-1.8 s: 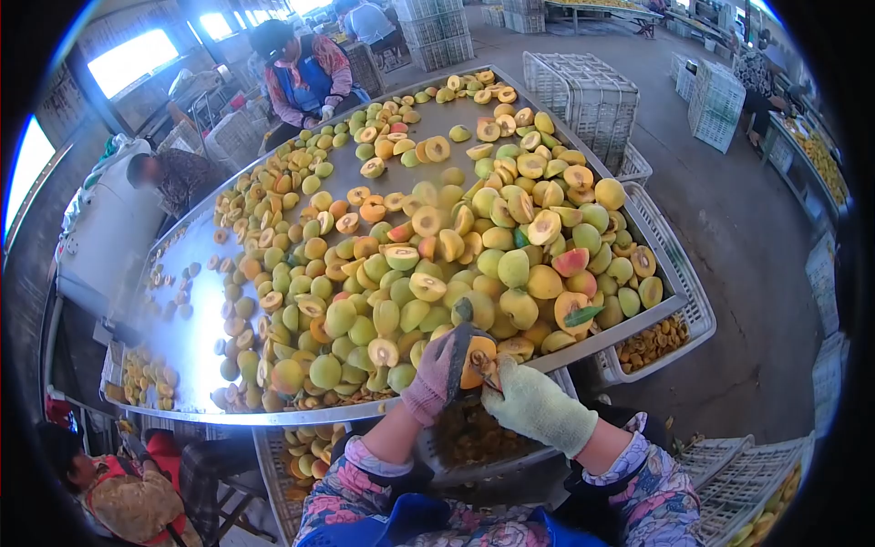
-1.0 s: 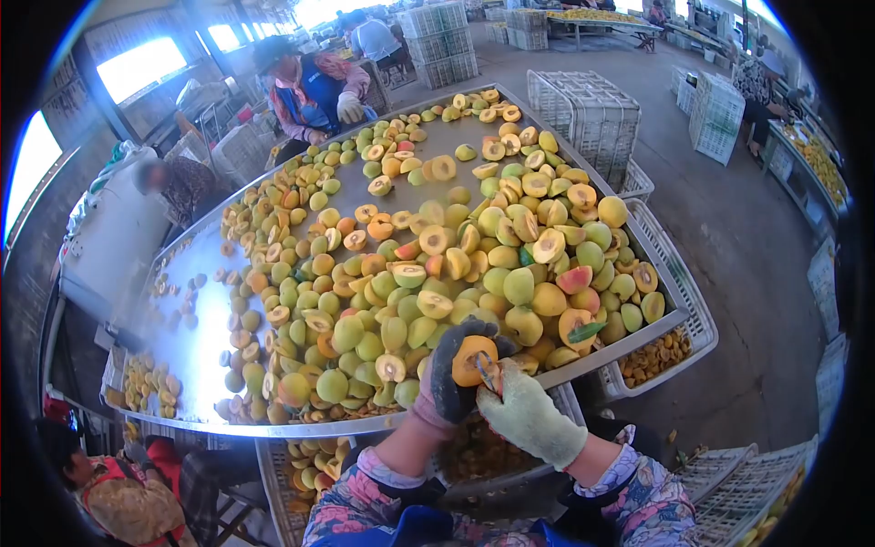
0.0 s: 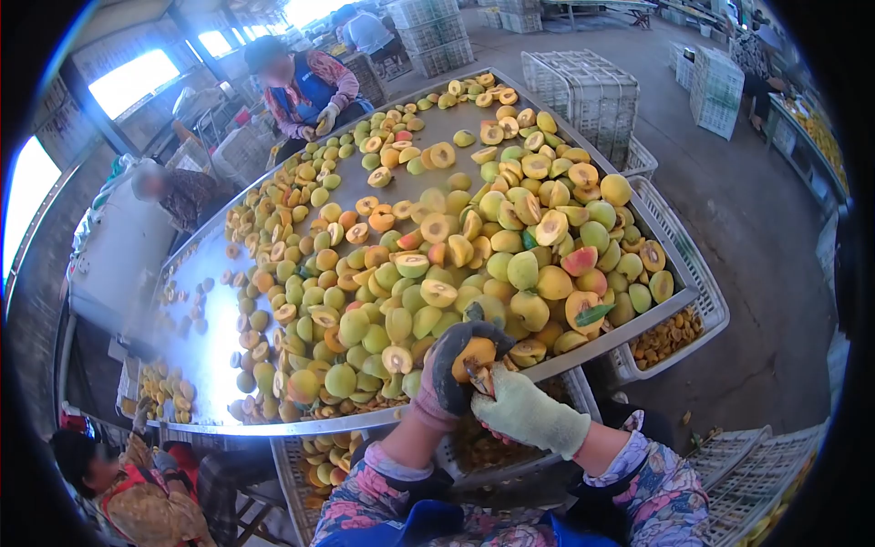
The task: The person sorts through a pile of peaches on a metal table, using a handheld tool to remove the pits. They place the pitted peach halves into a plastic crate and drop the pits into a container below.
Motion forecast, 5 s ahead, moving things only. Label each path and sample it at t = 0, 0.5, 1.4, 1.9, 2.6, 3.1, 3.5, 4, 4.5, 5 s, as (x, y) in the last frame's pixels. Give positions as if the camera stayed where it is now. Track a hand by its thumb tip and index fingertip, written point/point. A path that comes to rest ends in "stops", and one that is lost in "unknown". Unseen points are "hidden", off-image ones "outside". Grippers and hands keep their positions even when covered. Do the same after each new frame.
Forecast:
metal pitting tool: (481, 379) (479, 382) (482, 386) (504, 426) (544, 390) (546, 399) (578, 332) (580, 316) (582, 300) (536, 332)
yellow peach half: (473, 360) (470, 363) (475, 361) (449, 365) hidden hidden hidden hidden hidden hidden
yellow peach half: (484, 155) (484, 155) (484, 155) (484, 155) (484, 155) (484, 155) (484, 155) (498, 180) (524, 235) (497, 353)
left hand: (478, 342)/(491, 332) (471, 351)/(493, 344) (463, 338)/(498, 336) (471, 350)/(474, 335) (377, 362)/(368, 340) (466, 196)/(451, 180) (477, 163)/(486, 131) (473, 167)/(486, 153) (503, 269)/(528, 234) (480, 362)/(498, 332)
right hand: (474, 391)/(478, 384) (471, 405)/(470, 421) (475, 404)/(481, 420) (513, 439)/(515, 425) (548, 411)/(567, 399) (546, 418)/(562, 392) (573, 337)/(578, 335) (575, 328)/(574, 319) (572, 308)/(561, 316) (519, 354)/(513, 336)

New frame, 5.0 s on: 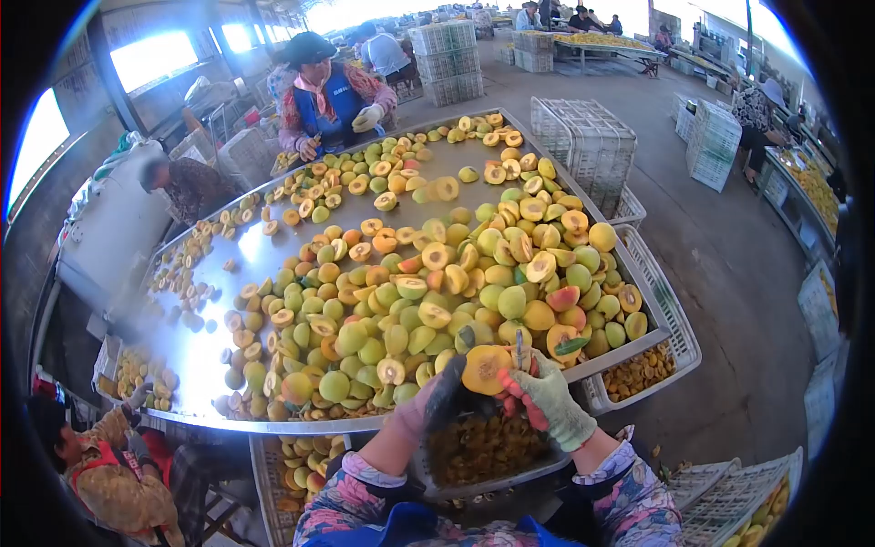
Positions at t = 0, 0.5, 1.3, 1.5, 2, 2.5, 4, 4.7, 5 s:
metal pitting tool: (521, 354) (489, 372) (473, 391) (475, 394) (463, 394) (457, 399) (504, 409) (518, 403) (538, 346)
yellow peach half: (487, 369) (457, 362) (464, 380) (463, 381) (459, 379) (458, 378) hidden hidden hidden
left hand: (472, 375)/(488, 353) (450, 363)/(461, 345) (470, 382)/(460, 359) (481, 387)/(474, 356) (466, 375)/(463, 360) (455, 356)/(469, 359) (415, 326)/(406, 293) (480, 257)/(486, 224) (494, 334)/(488, 278)
right hand: (506, 372)/(501, 357) (482, 383)/(489, 369) (466, 408)/(474, 387) (462, 417)/(470, 416) (452, 415)/(457, 419) (445, 413)/(450, 423) (503, 423)/(514, 409) (517, 415)/(528, 402) (531, 359)/(523, 374)

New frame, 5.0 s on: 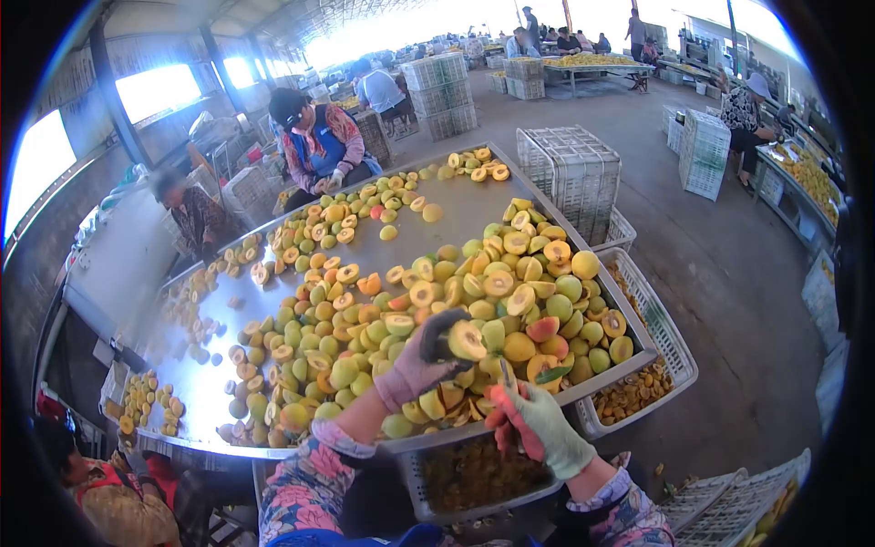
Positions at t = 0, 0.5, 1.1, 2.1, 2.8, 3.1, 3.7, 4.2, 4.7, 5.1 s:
metal pitting tool: (507, 377) (465, 409) (419, 403) (429, 419) (430, 425) (426, 424) (420, 428) (412, 428) (421, 426) (406, 435)
yellow-green peach half: (466, 341) (445, 420) (420, 438) (414, 408) (418, 414) (406, 419) (401, 418) (408, 412) stops
left hand: (466, 367)/(460, 315) (427, 436)/(436, 396) (415, 440)/(435, 404) (428, 413)/(422, 384) (406, 388)/(425, 394) (432, 425)/(419, 405) (426, 418)/(414, 403) (416, 400)/(412, 395) (430, 407)/(415, 393) (396, 384)/(417, 393)
right hand: (499, 390)/(495, 403) (451, 426)/(456, 424) (408, 430)/(419, 411) (428, 437)/(442, 422) (432, 437)/(443, 423) (429, 438)/(443, 423) (416, 444)/(428, 432) (402, 451)/(417, 444) (415, 447)/(427, 433) (397, 454)/(409, 453)

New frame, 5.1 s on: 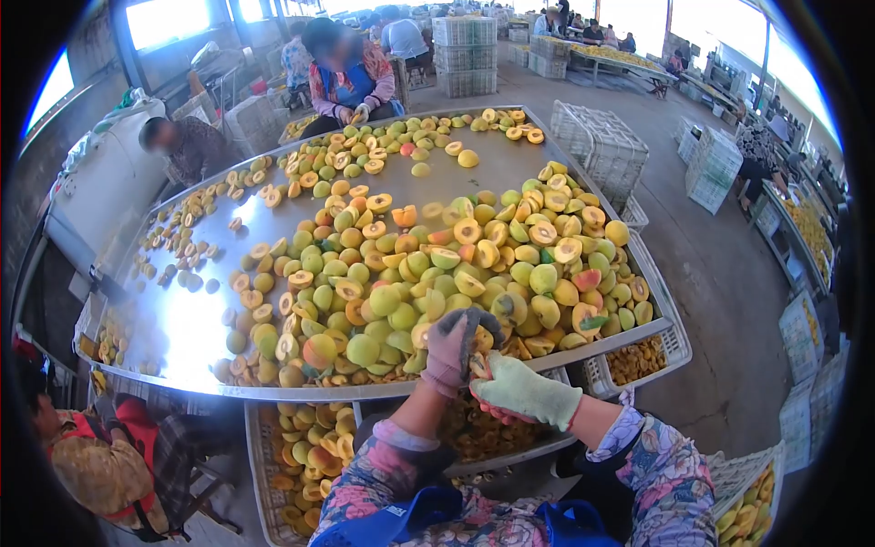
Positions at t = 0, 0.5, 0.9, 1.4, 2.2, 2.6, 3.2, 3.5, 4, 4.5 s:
metal pitting tool: (480, 366) (480, 366) (469, 400) (523, 390) (572, 392) (555, 361) (562, 342) (566, 346) (563, 339) (577, 326)
left hand: (471, 311)/(488, 323) (475, 310)/(497, 331) (448, 300)/(476, 309) (485, 339)/(491, 333) (501, 415)/(502, 386) (366, 422)/(350, 404) (482, 238)/(458, 226) (478, 210)/(458, 192) (486, 215)/(493, 204) (522, 223)/(523, 198)
right hand: (471, 387)/(479, 387) (472, 380)/(475, 386) (466, 420)/(472, 406) (540, 398)/(544, 391) (585, 401)/(584, 395) (552, 376)/(563, 369) (563, 356)/(566, 337) (566, 358)/(563, 343) (563, 344)/(567, 343) (571, 339)/(577, 316)

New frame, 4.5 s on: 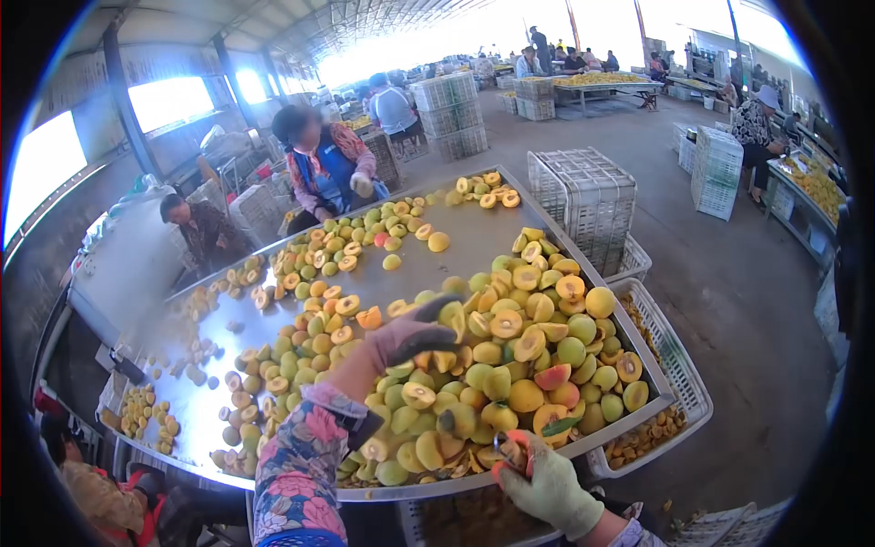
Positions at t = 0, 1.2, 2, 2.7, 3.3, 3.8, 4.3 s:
metal pitting tool: (509, 453) (459, 474) (457, 486) (451, 495) (451, 497) (446, 497) (484, 503)
yellow peach half: (450, 321) (450, 462) (452, 470) (445, 482) (451, 478) (451, 475) (419, 465)
left hand: (449, 335)/(459, 299) (456, 460)/(449, 443) (461, 473)/(450, 441) (458, 450)/(463, 464) (457, 440)/(466, 461) (447, 442)/(463, 438) (395, 442)/(412, 442)
right hand: (499, 468)/(511, 440) (462, 487)/(472, 474) (457, 502)/(468, 480) (443, 516)/(451, 515) (436, 516)/(445, 514) (430, 520)/(435, 521) (500, 519)/(502, 510)

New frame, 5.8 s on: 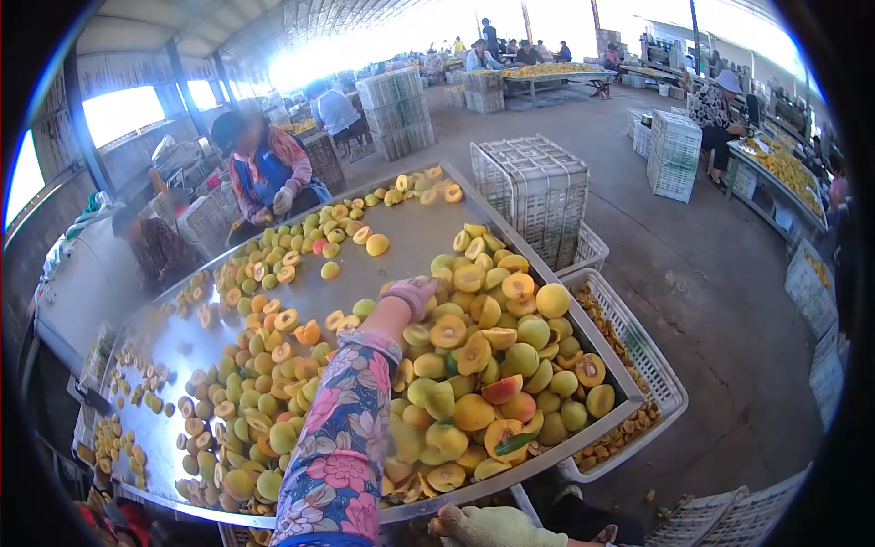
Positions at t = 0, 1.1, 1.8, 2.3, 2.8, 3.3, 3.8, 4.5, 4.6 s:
metal pitting tool: (437, 525) (453, 466) (427, 493) (418, 499) (420, 511) (419, 505) (407, 515) (412, 514) (407, 521)
yellow peach half: hidden (417, 480) (395, 472) (399, 491) (408, 494) (402, 496) (399, 499) stops
left hand: (421, 317)/(435, 281) (380, 459)/(422, 462) (420, 501)/(401, 460) (418, 508)/(413, 475) (421, 498)/(413, 473) (414, 505)/(405, 469) (403, 499)/(401, 477) stops
right hand: (450, 539)/(452, 527) (435, 480)/(438, 480) (417, 515)/(427, 505) (419, 512)/(431, 499) (424, 520)/(433, 505) (418, 521)/(428, 499) (400, 541)/(410, 528) (411, 530)/(416, 513) (401, 538)/(409, 525)

